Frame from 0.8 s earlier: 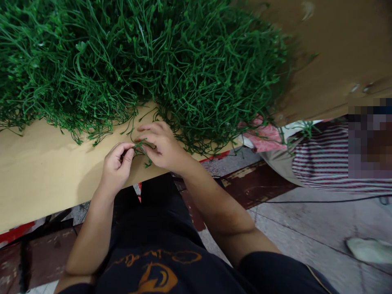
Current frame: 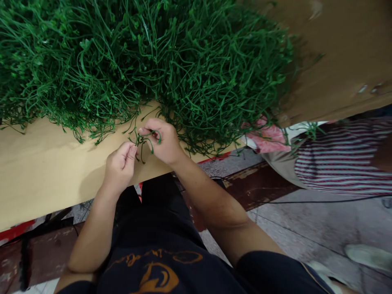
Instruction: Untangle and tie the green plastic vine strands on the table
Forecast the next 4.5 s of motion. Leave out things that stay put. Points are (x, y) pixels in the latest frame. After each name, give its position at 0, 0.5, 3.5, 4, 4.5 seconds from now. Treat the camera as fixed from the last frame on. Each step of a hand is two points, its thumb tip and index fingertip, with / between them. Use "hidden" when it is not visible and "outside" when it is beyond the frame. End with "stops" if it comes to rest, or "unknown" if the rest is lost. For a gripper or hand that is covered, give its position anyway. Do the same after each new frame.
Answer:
green plastic vine strand: (137, 149) (136, 156) (149, 156) (145, 154) (130, 147)
green plastic vine sprig: (152, 136) (157, 123) hidden hidden hidden
left hand: (136, 150)/(137, 158) (129, 149)/(132, 154) (144, 157)/(146, 161) (139, 153)/(141, 158) (124, 143)/(127, 148)
right hand: (139, 127)/(151, 137) (150, 108)/(155, 122) unknown

